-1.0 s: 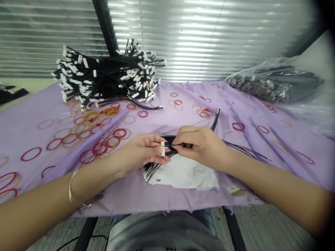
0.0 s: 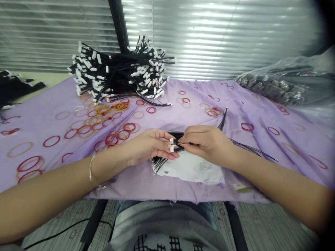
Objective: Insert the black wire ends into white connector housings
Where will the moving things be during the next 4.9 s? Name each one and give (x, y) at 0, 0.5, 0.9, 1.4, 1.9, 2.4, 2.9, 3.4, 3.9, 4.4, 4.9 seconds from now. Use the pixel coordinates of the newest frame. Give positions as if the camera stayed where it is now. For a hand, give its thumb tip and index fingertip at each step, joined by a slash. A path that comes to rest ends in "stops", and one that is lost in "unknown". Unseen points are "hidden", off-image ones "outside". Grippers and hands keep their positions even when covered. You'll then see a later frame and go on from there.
right hand: (182, 145)/(181, 147) (187, 143)/(185, 145) (185, 145)/(184, 148) (185, 144)/(184, 147) (186, 146)/(184, 147) (185, 148)/(186, 151) (185, 145)/(182, 146) (184, 146)/(185, 148) (187, 144)/(182, 142) (191, 142)/(187, 141) (190, 145)/(188, 146)

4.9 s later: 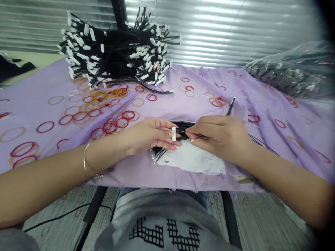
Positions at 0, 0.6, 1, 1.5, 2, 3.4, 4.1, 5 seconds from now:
left hand: (178, 135)/(181, 131) (177, 137)/(181, 131) (177, 137)/(181, 132) (178, 139)/(181, 136) (173, 143)/(180, 142) (176, 142)/(181, 140) (176, 136)/(181, 130) (176, 137)/(179, 130)
right hand: (193, 134)/(190, 136) (192, 134)/(189, 135) (190, 137)/(187, 137) (187, 138)/(188, 139) (186, 140)/(183, 140) (179, 140)/(178, 136) (192, 146)/(185, 130) (187, 132)/(186, 134)

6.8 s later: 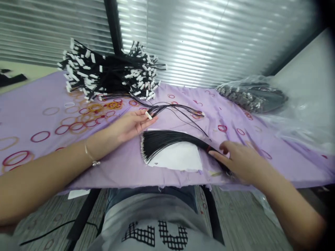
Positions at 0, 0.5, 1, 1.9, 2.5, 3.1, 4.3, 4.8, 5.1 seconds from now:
white connector housing with black wires: (149, 115) (143, 113) (154, 124) (166, 129) (164, 135) (163, 135) (167, 140) stops
black wire bundle with red rubber band: (181, 137) (194, 132) (181, 152) stops
left hand: (149, 118)/(150, 114) (145, 115)/(144, 110) (157, 125)/(159, 121) (167, 130)/(170, 130) (166, 137)/(168, 134) (166, 137)/(167, 133) (171, 141)/(173, 138) stops
right hand: (212, 150)/(222, 150) (233, 146)/(240, 147) (228, 146)/(227, 143) (180, 141)/(177, 141) (180, 139)/(178, 143) (180, 140)/(178, 140) (178, 142)/(177, 146) stops

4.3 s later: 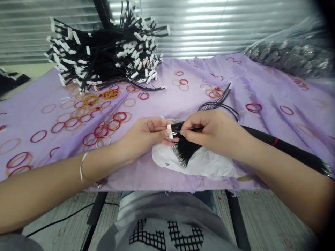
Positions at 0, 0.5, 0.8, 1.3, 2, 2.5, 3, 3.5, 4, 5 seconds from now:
white connector housing with black wires: (170, 132) (170, 132) (170, 132) (170, 131) (168, 132) (166, 128) (165, 126) (168, 129) (168, 129) (178, 111)
left hand: (175, 134)/(179, 128) (176, 133)/(179, 127) (177, 133)/(180, 126) (175, 133)/(180, 127) (173, 134)/(178, 130) (170, 129)/(174, 126) (169, 127)/(172, 124) (171, 131)/(176, 126) (171, 131)/(175, 127) (182, 112)/(185, 105)
right hand: (186, 134)/(185, 139) (186, 133)/(185, 138) (185, 134)/(185, 139) (183, 133)/(183, 139) (176, 131)/(178, 137) (183, 127)/(185, 128) (186, 128)/(184, 131) (184, 132)/(185, 133) (182, 131)/(183, 133) (211, 105)/(205, 103)

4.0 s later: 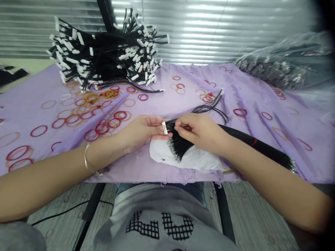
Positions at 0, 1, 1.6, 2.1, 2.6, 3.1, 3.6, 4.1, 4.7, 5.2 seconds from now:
white connector housing with black wires: (165, 128) (175, 112) (167, 117) (168, 119) (168, 119) (172, 121) (172, 125) (173, 126) stops
left hand: (168, 130)/(172, 127) (178, 113)/(181, 107) (169, 119)/(171, 117) (171, 121)/(171, 118) (174, 121)/(173, 118) (178, 123)/(178, 120) (178, 126)/(180, 123) (179, 127)/(181, 125) (180, 129)/(182, 126) (181, 130)/(184, 129)
right hand: (178, 130)/(178, 132) (203, 108)/(198, 106) (180, 134)/(179, 134) (183, 133)/(181, 134) (185, 119)/(186, 124) (184, 119)/(185, 122) (185, 118)/(182, 121) (185, 124)/(185, 128) (186, 124)/(187, 128) (181, 125)/(182, 129)

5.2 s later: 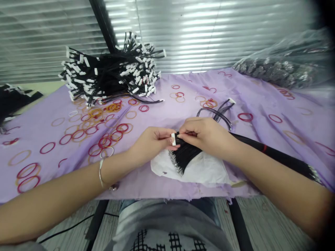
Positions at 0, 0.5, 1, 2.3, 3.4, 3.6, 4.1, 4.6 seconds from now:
white connector housing with black wires: (173, 139) (169, 132) (170, 133) (173, 137) (170, 134) (170, 133) (171, 135) (171, 137)
left hand: (181, 141)/(185, 139) (172, 135)/(175, 132) (172, 136)/(175, 133) (176, 139)/(180, 136) (173, 135)/(176, 131) (174, 134)/(176, 131) (174, 137)/(177, 132) (176, 140)/(180, 135)
right hand: (181, 135)/(183, 140) (185, 150)/(181, 150) (184, 143)/(182, 144) (185, 138)/(184, 141) (186, 143)/(182, 145) (185, 143)/(182, 145) (188, 137)/(189, 142) (189, 138)/(190, 144)

